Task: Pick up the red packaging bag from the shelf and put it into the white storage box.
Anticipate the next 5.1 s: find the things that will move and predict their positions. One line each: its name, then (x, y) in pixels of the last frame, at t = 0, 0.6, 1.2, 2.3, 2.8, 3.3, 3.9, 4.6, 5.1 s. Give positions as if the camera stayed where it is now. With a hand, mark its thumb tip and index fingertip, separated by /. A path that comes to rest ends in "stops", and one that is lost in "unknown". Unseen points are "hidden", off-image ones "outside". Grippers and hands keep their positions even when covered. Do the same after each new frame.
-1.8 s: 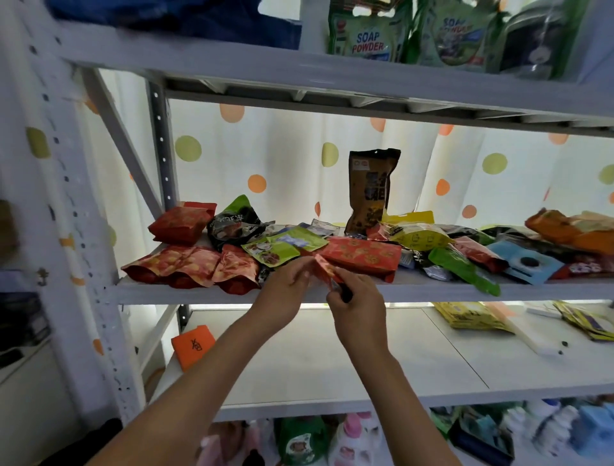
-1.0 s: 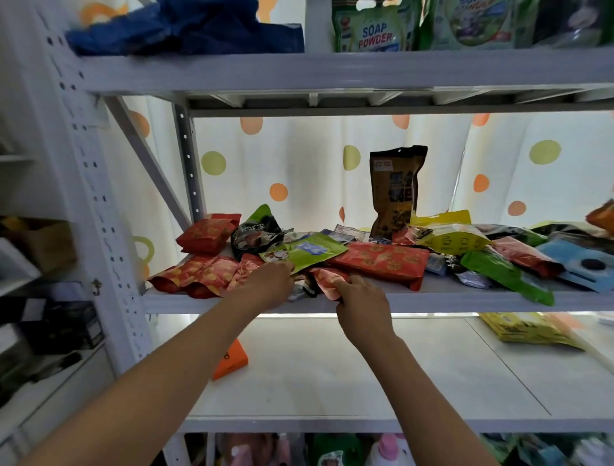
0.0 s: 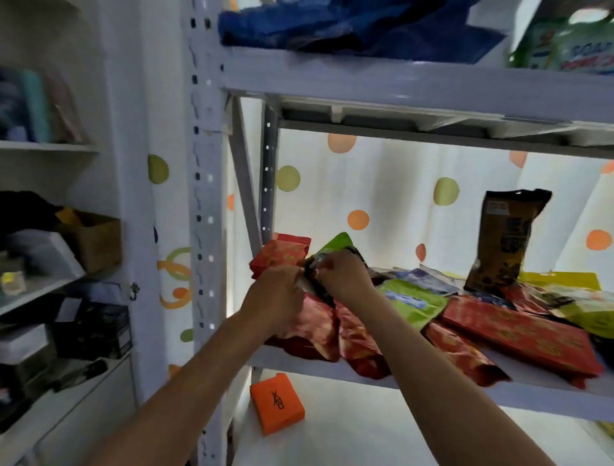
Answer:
red walnut bag: (280, 255) (277, 258) (290, 228) (373, 262) outside outside outside hidden outside
left hand: (300, 281)/(307, 286) (277, 294)/(280, 292) (274, 283)/(268, 265) (379, 307)/(352, 272) outside/(341, 452) outside outside unknown
right hand: (327, 273)/(327, 282) (292, 265)/(291, 274) (300, 248)/(298, 246) (366, 309)/(403, 230) outside/(368, 448) outside outside unknown

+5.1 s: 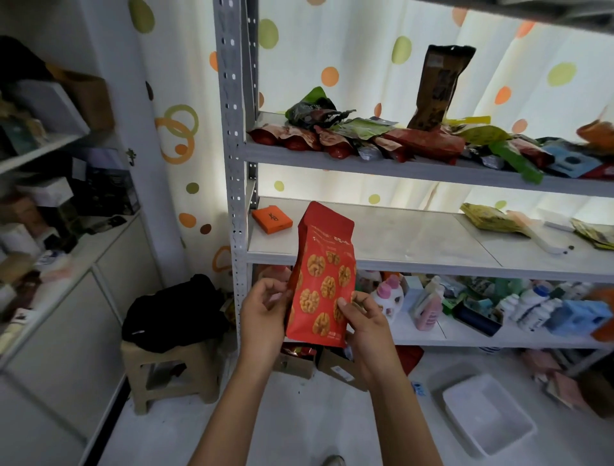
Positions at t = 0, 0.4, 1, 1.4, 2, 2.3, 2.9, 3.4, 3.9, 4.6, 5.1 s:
red walnut bag: (322, 276) (328, 207) (314, 85) (301, 78) (278, 94) (276, 104) (269, 106) stops
black and green noodle bag: (316, 110) (316, 110) (316, 110) (316, 110) (316, 110) (316, 110) (316, 112) (315, 101) (344, 52) (347, 68) (310, 157)
left hand: (289, 287)/(289, 291) (314, 223)/(312, 207) (308, 75)/(309, 78) (303, 60)/(295, 67) (268, 87)/(267, 84) (268, 97)/(267, 96) (297, 102)/(299, 104) (295, 104)/(304, 100) (331, 83)/(320, 61) (345, 56)/(340, 58) (286, 125)/(288, 130)
right hand: (340, 299)/(340, 302) (347, 223)/(351, 231) (337, 84)/(335, 76) (325, 81)/(326, 79) (292, 88)/(292, 85) (281, 94)/(284, 101) (316, 110)/(326, 108) (323, 93)/(324, 90) (358, 37)/(355, 25) (388, 58)/(400, 77) (347, 130)/(329, 139)

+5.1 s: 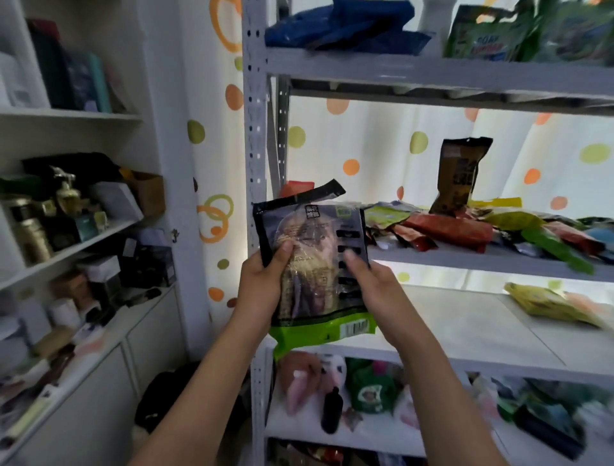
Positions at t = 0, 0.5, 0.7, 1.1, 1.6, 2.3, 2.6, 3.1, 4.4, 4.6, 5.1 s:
black and green noodle bag: (315, 267) (337, 389) (338, 411) (345, 424) (336, 414) (330, 419) (376, 423) (504, 393) outside outside outside
left hand: (291, 239)/(295, 240) (325, 397)/(320, 378) (324, 418)/(320, 398) (323, 430)/(322, 415) (307, 413)/(302, 393) (355, 447)/(345, 416) (363, 418)/(379, 419) (488, 388)/(487, 383) outside outside outside
right hand: (349, 245)/(333, 251) (362, 372)/(358, 369) (364, 395)/(361, 397) (360, 413)/(358, 401) (334, 412)/(335, 406) (346, 439)/(343, 413) (374, 444)/(382, 425) (529, 415)/(530, 407) outside outside outside

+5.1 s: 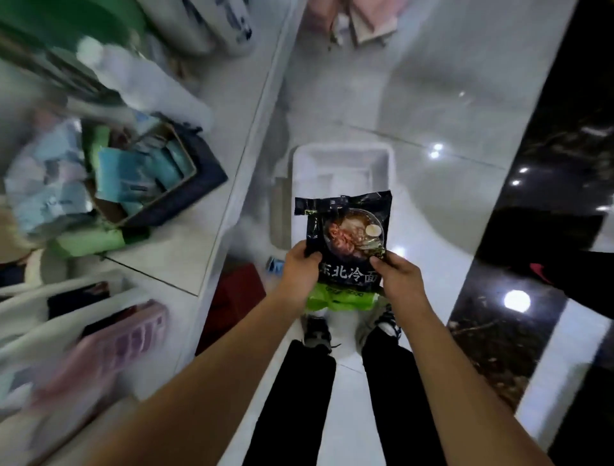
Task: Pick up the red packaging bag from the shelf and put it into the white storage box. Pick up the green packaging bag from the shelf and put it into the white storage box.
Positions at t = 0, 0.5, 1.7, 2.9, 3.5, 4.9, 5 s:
black and green noodle bag: (347, 250) (334, 226) hidden hidden hidden hidden hidden
left hand: (317, 257)/(321, 247) (312, 235)/(319, 234) unknown
right hand: (371, 261)/(368, 252) (344, 234)/(343, 231) unknown

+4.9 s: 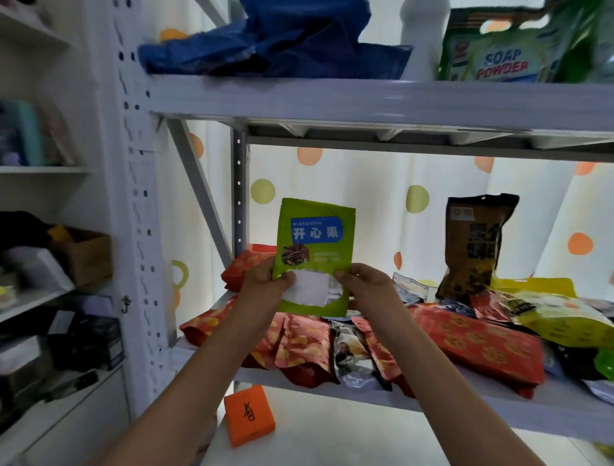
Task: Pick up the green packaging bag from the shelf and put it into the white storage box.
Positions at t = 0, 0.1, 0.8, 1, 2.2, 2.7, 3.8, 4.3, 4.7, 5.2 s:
green pistachio bag: (314, 258) (309, 260) (291, 259) (283, 258) (261, 251) (254, 256) (247, 256) stops
small clear and blue snack packet: (313, 291) (313, 291) (313, 291) (313, 291) (313, 291) (313, 291) (299, 261) (278, 262) (273, 250) (295, 251)
left hand: (293, 275)/(301, 260) (287, 277)/(297, 261) (259, 274)/(244, 252) (275, 269)/(271, 253) (229, 257)/(233, 251) (257, 266)/(258, 253) (285, 279)/(270, 253) (271, 273)/(267, 263) (269, 261)/(259, 253) (275, 293)/(291, 255)
right hand: (337, 275)/(333, 275) (332, 277)/(329, 277) (310, 270)/(305, 267) (298, 261)/(291, 266) (277, 260)/(272, 251) (292, 259)/(291, 253) (314, 252)/(315, 262) (293, 249)/(287, 246) (291, 251)/(296, 242) (301, 245)/(296, 242)

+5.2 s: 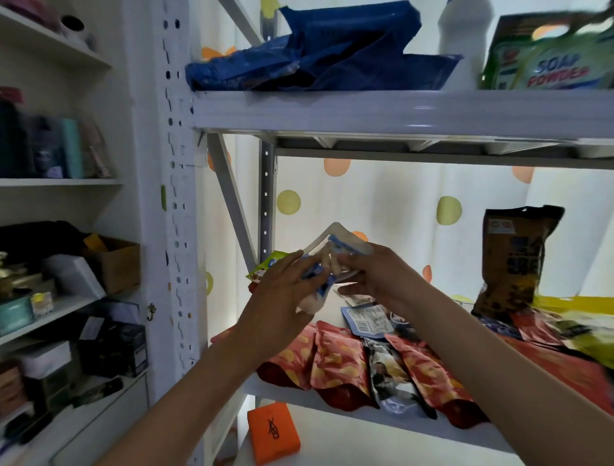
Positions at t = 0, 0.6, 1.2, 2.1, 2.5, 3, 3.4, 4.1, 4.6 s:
small clear and blue snack packet: (328, 264) (330, 263) (331, 281) hidden hidden (323, 309) stops
purple blueberry bag: (379, 321) (379, 321) (379, 321) (383, 304) (384, 279) (349, 262) (320, 248) outside hidden
left hand: (311, 309)/(328, 269) (307, 276)/(308, 270) (310, 288)/(317, 281) (347, 301)/(348, 298) (370, 294)/(355, 293) (349, 259)/(336, 265) (328, 260)/(287, 267) (379, 362)/(344, 365) outside
right hand: (338, 259)/(331, 256) (347, 255)/(345, 246) (396, 295)/(383, 293) (403, 310)/(402, 308) (412, 282)/(404, 274) (371, 233)/(360, 217) (366, 240)/(388, 232) (414, 336)/(448, 354) outside

